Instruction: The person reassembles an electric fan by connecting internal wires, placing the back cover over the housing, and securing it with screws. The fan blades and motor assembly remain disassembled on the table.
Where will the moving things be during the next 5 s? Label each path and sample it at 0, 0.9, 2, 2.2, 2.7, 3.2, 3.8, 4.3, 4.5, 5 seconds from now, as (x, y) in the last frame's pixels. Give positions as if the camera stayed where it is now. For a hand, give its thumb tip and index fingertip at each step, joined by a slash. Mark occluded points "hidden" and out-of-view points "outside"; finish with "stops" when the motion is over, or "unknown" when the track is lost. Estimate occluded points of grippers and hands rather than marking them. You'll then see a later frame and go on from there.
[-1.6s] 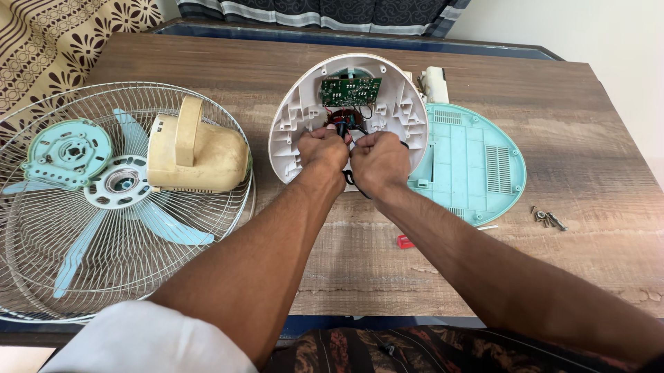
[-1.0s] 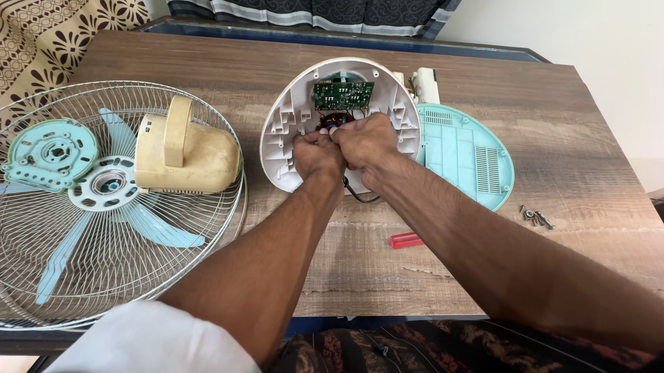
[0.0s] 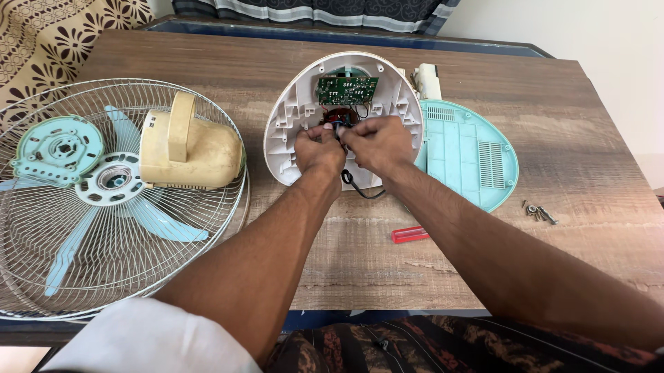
left hand: (329, 126)/(325, 134) (333, 126)/(333, 134) (334, 135)/(330, 143) (330, 138)/(324, 145) (333, 137)/(329, 143) (336, 137)/(332, 140) (330, 131)/(335, 133) (330, 142)/(328, 145) (328, 139)/(328, 148) (332, 133)/(336, 137)
right hand: (342, 135)/(350, 141) (356, 154)/(347, 144) (339, 132)/(340, 148) (345, 141)/(347, 150) (347, 143)/(358, 129) (339, 147)/(343, 138) (350, 125)/(355, 130) (355, 125)/(354, 137) (357, 122)/(352, 134) (358, 131)/(354, 140)

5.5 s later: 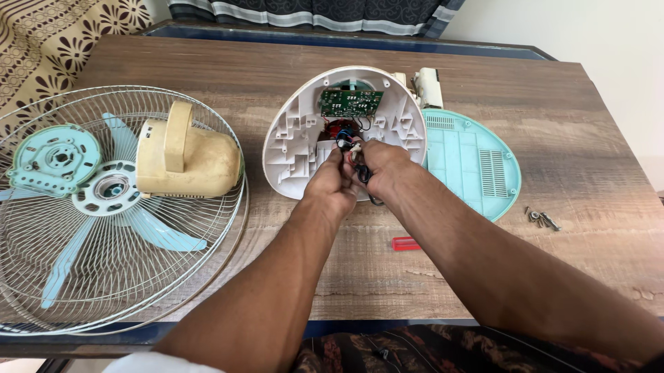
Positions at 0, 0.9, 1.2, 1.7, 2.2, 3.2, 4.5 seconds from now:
wire bundle with black cord: (350, 149) (344, 155) (343, 155) (341, 155) (340, 159) (341, 148) (341, 153)
left hand: (336, 149)/(345, 150) (343, 161)/(346, 150) (343, 160)/(341, 152) (342, 159)/(341, 150) (333, 166)/(341, 155) (339, 148)/(332, 159) (329, 151)/(332, 154)
right hand: (361, 142)/(351, 145) (352, 144)/(347, 150) (347, 142)/(344, 148) (344, 147)/(341, 155) (345, 144)/(345, 159) (341, 140)/(349, 150) (346, 148)/(346, 151)

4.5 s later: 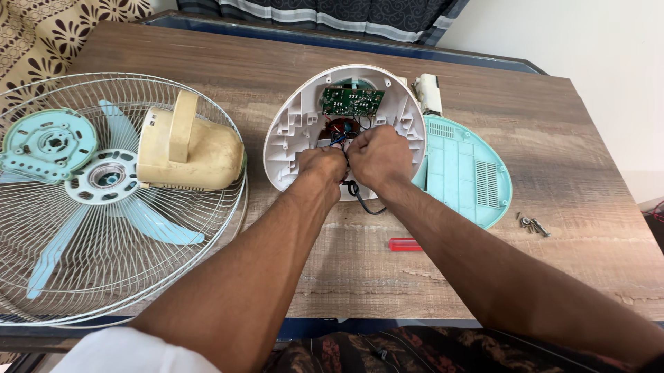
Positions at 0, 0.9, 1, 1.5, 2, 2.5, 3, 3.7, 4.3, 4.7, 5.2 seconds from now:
left hand: (333, 151)/(337, 155) (340, 145)/(343, 150) (339, 141)/(339, 150) (340, 153)/(338, 158) (339, 151)/(337, 155) (340, 152)/(338, 152) (340, 148)/(342, 148) (342, 142)/(343, 148) (335, 146)/(334, 151) (336, 147)/(334, 152) (346, 146)/(344, 153)

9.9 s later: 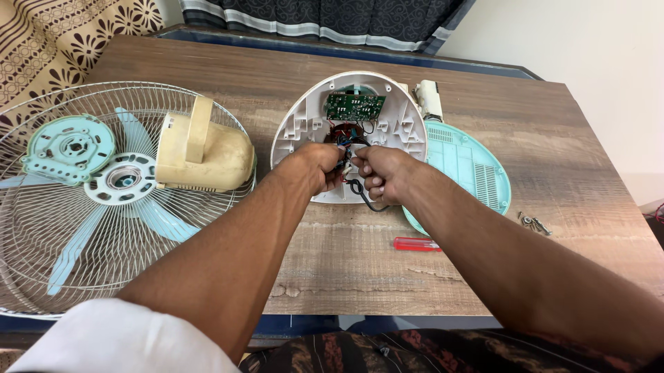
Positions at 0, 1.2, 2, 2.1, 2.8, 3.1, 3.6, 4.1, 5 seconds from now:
white fan base housing: (349, 137) (349, 137) (349, 137) (349, 137) (349, 137) (358, 147) stops
wire bundle with black cord: (348, 157) (348, 157) (349, 155) (350, 156) (361, 158) (359, 154) (359, 148) (358, 145) (354, 153)
left hand: (343, 149)/(347, 156) (346, 157)/(345, 160) (350, 152)/(347, 156) (352, 153)/(349, 157) (328, 149)/(323, 134) (319, 142)/(312, 83) (321, 138)/(318, 100) (320, 140)/(317, 102) (321, 143)/(304, 88)
right hand: (358, 152)/(358, 162) (348, 155)/(356, 161) (354, 150)/(353, 156) (353, 148)/(349, 149) (355, 179)/(369, 166) (359, 168)/(368, 158) (353, 157)/(367, 149) (353, 155)/(368, 147) (353, 180)/(364, 179)

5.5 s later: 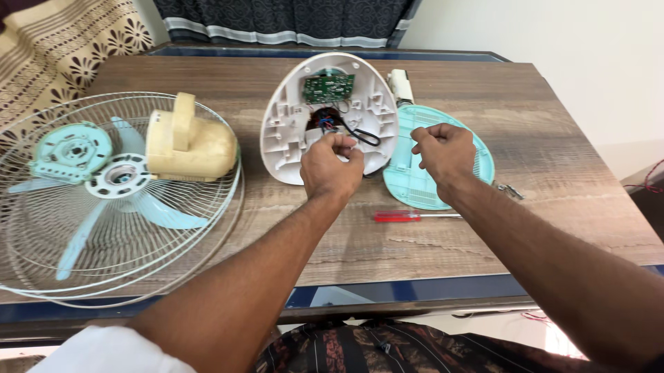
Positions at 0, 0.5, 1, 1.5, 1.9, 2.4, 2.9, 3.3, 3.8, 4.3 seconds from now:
teal oval back cover: (436, 159) (436, 159) (431, 152) (433, 153) (431, 154) (425, 157) (430, 155) (420, 154) (395, 152) (374, 148)
left hand: (357, 152)/(351, 147) (399, 190)/(381, 179) (401, 188)/(385, 189) (388, 194)/(370, 179) (377, 197)/(364, 180) (366, 196)/(364, 182) (368, 188)/(378, 181) (364, 190)/(375, 182) (374, 178)/(372, 190) (353, 165)/(366, 181)
right hand: (416, 134)/(418, 141) (467, 152)/(478, 144) (469, 169)/(483, 149) (483, 158)/(500, 130) (478, 157)/(487, 135) (467, 164)/(484, 139) (473, 167)/(496, 137) (453, 164)/(482, 133) (390, 159)/(433, 119) (390, 129)/(394, 114)

